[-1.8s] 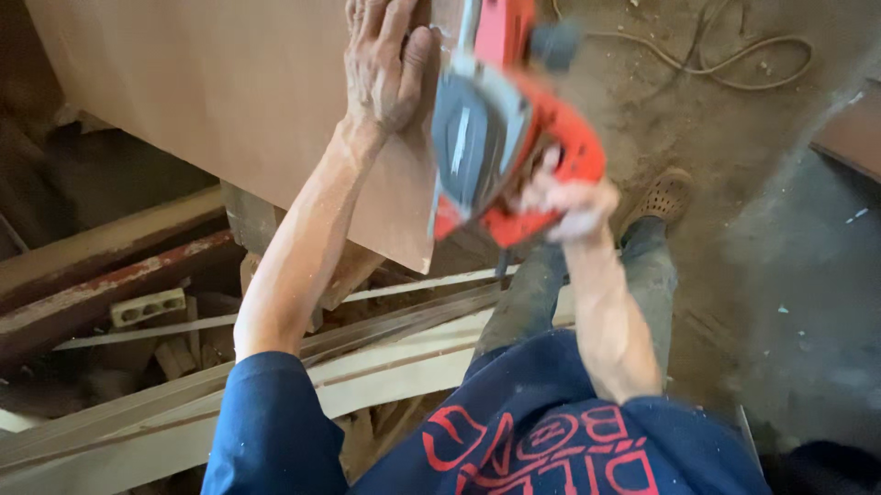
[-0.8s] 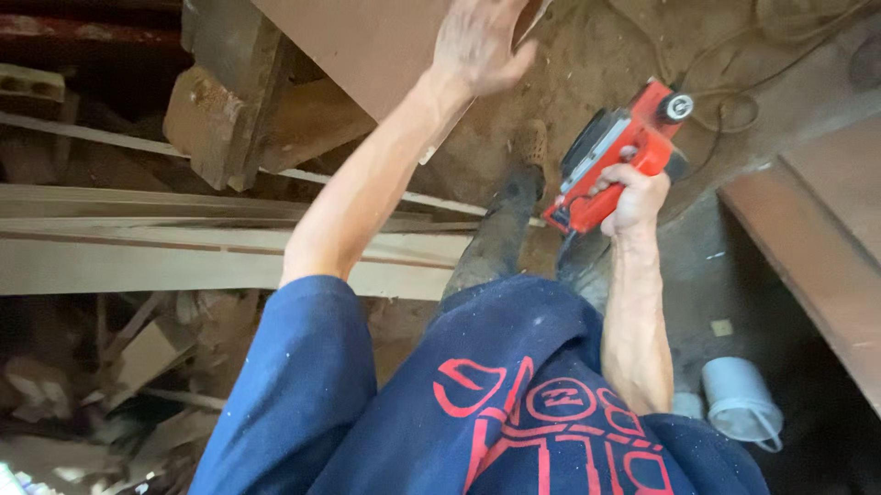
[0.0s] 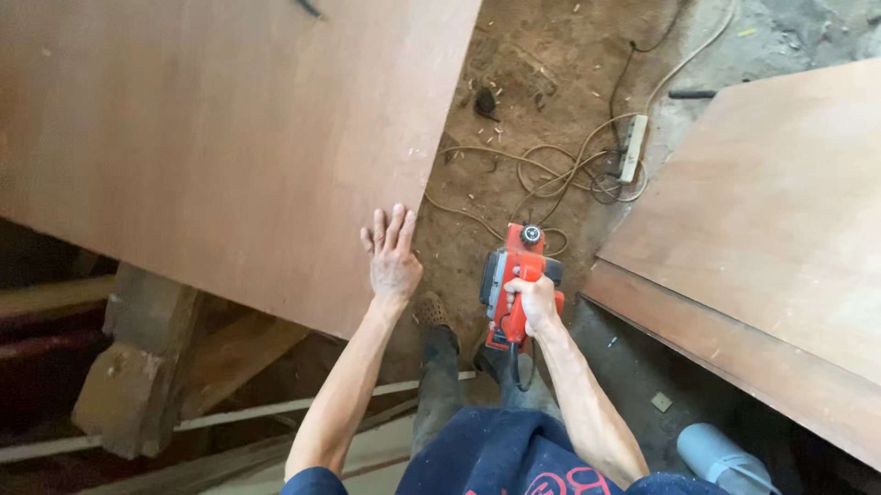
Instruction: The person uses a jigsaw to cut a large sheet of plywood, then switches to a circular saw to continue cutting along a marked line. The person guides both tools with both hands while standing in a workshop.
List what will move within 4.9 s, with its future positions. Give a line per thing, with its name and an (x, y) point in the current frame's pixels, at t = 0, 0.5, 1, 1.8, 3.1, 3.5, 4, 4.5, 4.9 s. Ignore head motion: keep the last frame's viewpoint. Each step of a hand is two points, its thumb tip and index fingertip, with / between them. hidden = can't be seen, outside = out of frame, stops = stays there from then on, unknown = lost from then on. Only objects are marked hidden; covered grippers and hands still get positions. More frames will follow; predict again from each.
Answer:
orange electric planer: (518, 286) (529, 293) (507, 299) (504, 290) (568, 231) (564, 242) stops
left hand: (405, 251)/(410, 211) (405, 213)/(412, 163) (365, 284)/(376, 244) (399, 264)/(399, 236) (547, 240)/(542, 247) (559, 246)/(551, 250) (580, 133)/(576, 144) outside outside
right hand: (509, 284)/(513, 271) (524, 296)/(528, 290) (502, 295)/(508, 284) (493, 286)/(497, 282) (572, 246)/(576, 240) (590, 259)/(588, 257) (645, 180)/(639, 174) outside outside

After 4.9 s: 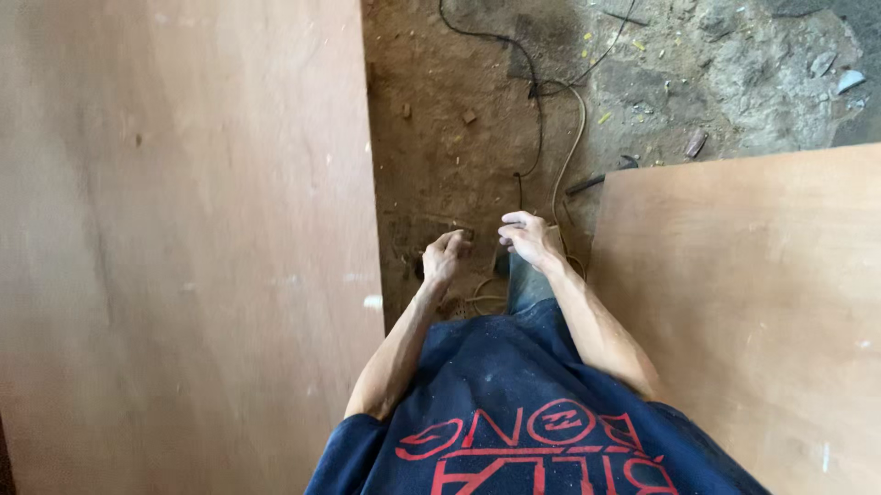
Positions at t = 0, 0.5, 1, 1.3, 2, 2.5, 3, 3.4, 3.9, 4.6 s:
left hand: (455, 233)/(462, 233) (467, 75)/(477, 84) outside outside outside outside outside outside outside outside
right hand: (502, 230)/(502, 219) (566, 53)/(563, 50) outside outside outside outside outside outside outside outside

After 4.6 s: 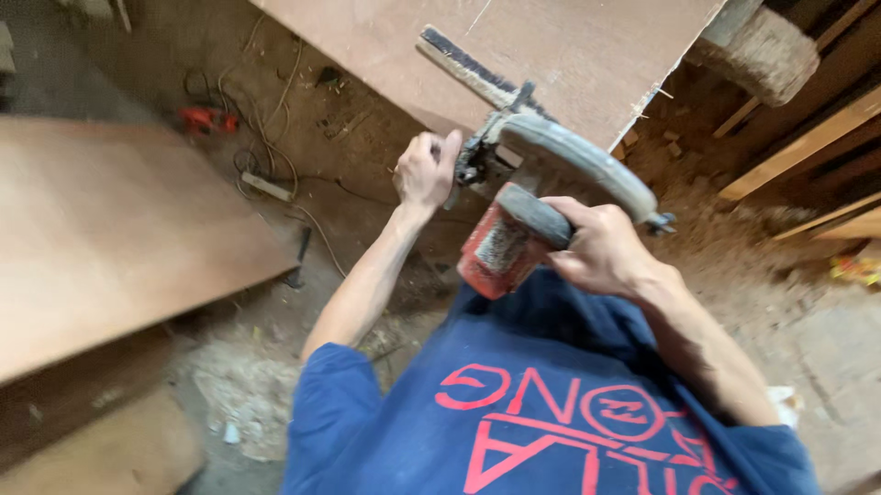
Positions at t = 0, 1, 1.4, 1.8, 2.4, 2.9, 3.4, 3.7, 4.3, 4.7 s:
red and grey circular saw: (544, 199) (597, 101) outside outside outside outside (600, 4) (606, 2) (695, 121) (710, 136)
wooden saw guide fence with metal rod: (482, 78) outside outside stops
left hand: (468, 145)/(451, 158) outside (460, 65)/(442, 53) (496, 117)/(486, 109) (513, 124)/(504, 113) (514, 126)/(507, 114) (515, 128)/(507, 116) (512, 127)/(503, 118) (536, 163)/(470, 184) (553, 176)/(475, 178)
right hand: (535, 249)/(530, 205) (607, 152)/(587, 106) (583, 46)/(590, 17) (599, 19)/(592, 5) (605, 15)/(598, 1) (605, 15)/(598, 1) (599, 24)/(594, 10) (584, 51)/(594, 23) (676, 167)/(678, 143) (682, 197)/(678, 177)

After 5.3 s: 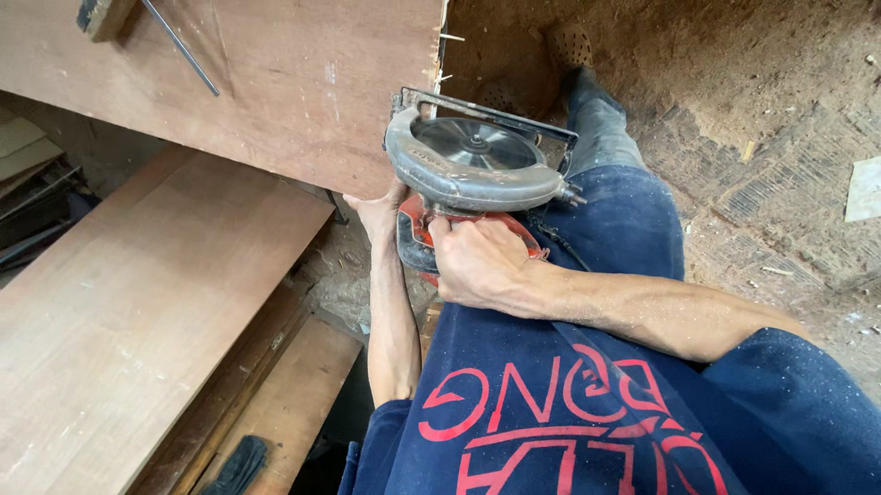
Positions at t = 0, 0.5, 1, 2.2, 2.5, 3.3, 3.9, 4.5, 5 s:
red and grey circular saw: (471, 179) (466, 177) (459, 176) (449, 170) (443, 168) (430, 162) (415, 155) (396, 145) (378, 142)
left hand: (407, 173)/(349, 177) (398, 173)/(350, 182) (390, 175)/(358, 182) (379, 184)/(384, 187) (375, 184)/(387, 187) (350, 191)/(382, 177) (361, 193)/(385, 178) (362, 192)/(380, 179) (364, 199)/(377, 188)
right hand: (453, 266)/(452, 237) (450, 259)/(447, 234) (441, 260)/(442, 234) (426, 248)/(424, 221) (417, 249)/(418, 221) (399, 242)/(398, 216) (368, 240)/(377, 211) (351, 231)/(358, 204) (334, 222)/(338, 198)

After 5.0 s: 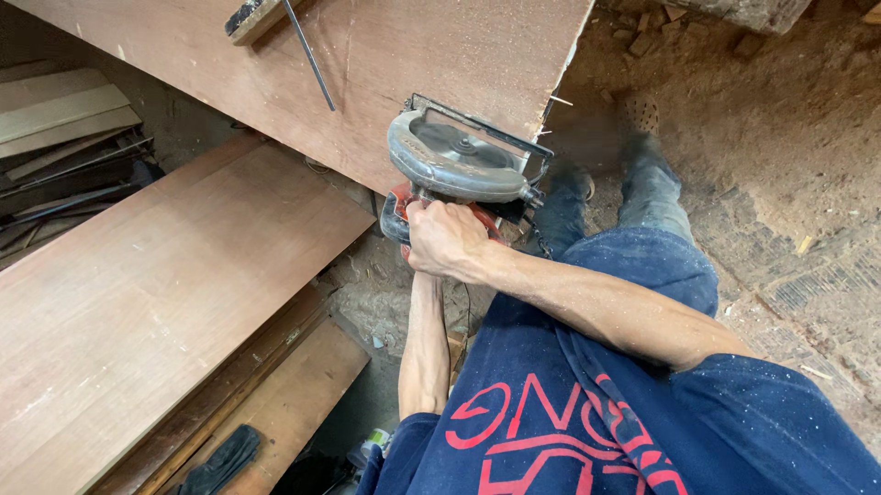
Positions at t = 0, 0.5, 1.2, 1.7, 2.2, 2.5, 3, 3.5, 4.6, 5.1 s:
red and grey circular saw: (454, 172) (435, 160) (414, 164) (412, 168) (431, 165) (428, 156) (422, 164) stops
wooden saw guide fence with metal rod: (268, 16) (268, 16) (268, 16) (268, 16) (268, 16) (268, 16) (268, 16) (318, 33) (348, 192) (357, 191)
left hand: (430, 222)/(444, 214) (435, 222)/(447, 211) (445, 199)/(454, 197) (454, 185)/(466, 186) (456, 179)/(473, 176) (456, 182)/(468, 182) (462, 195)/(461, 187) (473, 191)/(479, 192) (465, 196)/(467, 188) (440, 220)/(449, 216)
right hand: (421, 241)/(427, 220) (396, 238)/(405, 214) (389, 215)/(379, 194) (381, 222)/(378, 203) (402, 205)/(400, 180) (399, 204)/(392, 178) (394, 212)/(387, 182) (312, 151)/(307, 114) (330, 193)/(345, 197) (341, 191)/(352, 191)

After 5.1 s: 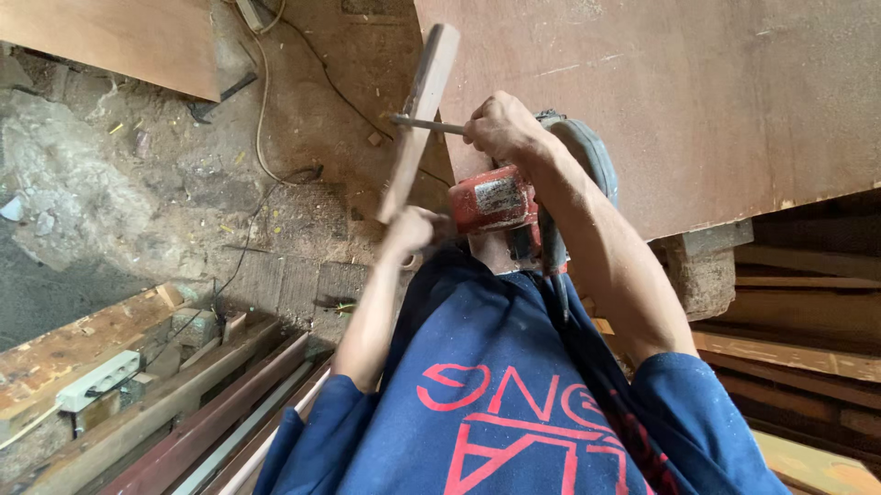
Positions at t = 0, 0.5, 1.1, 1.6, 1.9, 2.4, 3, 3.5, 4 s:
wooden saw guide fence with metal rod: (418, 124) (411, 140) (380, 169) (402, 169) (405, 167) (406, 163) (406, 162) (409, 163) (401, 164)
left hand: (444, 222)/(448, 226) (392, 131)/(400, 141) (384, 156)/(387, 170) (405, 161)/(399, 186) (406, 158)/(403, 181) (411, 155)/(404, 181) (415, 154)/(410, 175) (415, 157)/(419, 178) (417, 162)/(407, 176)
right hand: (472, 130)/(469, 137) (479, 151)/(479, 156) (516, 139)/(484, 101) (528, 127)/(516, 127) (542, 128)/(536, 122) (545, 132)/(543, 120) (544, 134)/(545, 119) (541, 195)/(559, 164) (516, 223)/(542, 187)

